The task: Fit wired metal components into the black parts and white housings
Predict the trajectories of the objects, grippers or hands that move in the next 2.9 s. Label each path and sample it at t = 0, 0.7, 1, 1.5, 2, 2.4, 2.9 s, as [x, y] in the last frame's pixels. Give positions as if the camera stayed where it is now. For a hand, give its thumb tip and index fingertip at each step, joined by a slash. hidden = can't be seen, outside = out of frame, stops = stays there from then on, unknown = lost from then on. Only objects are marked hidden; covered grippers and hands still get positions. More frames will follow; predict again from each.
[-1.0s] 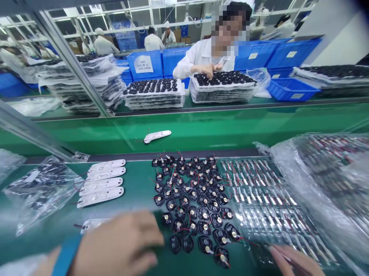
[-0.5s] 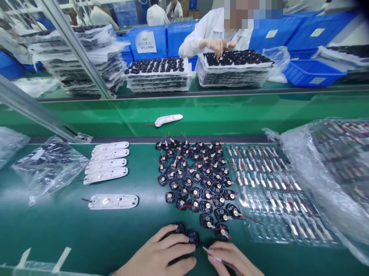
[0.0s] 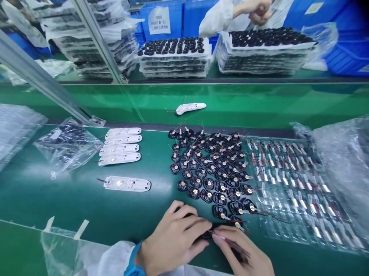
black oval plastic part: [206, 235] [203, 229] [207, 218] [207, 211] stops
black oval plastic part: hidden hidden hidden [183, 220] [194, 232] [194, 230] [194, 233]
small wired metal component: [212, 232] [208, 230] [211, 218] [211, 212] stops
small wired metal component: hidden hidden hidden hidden [272, 193] [303, 218] hidden
left hand: [211, 242]/[213, 228] [204, 234]/[211, 220] [206, 222]/[213, 214] [191, 225]/[194, 213] [205, 245]/[202, 241] [202, 240]/[202, 238] [199, 242]/[208, 229]
right hand: [217, 239]/[214, 239] [215, 233]/[202, 226] unknown

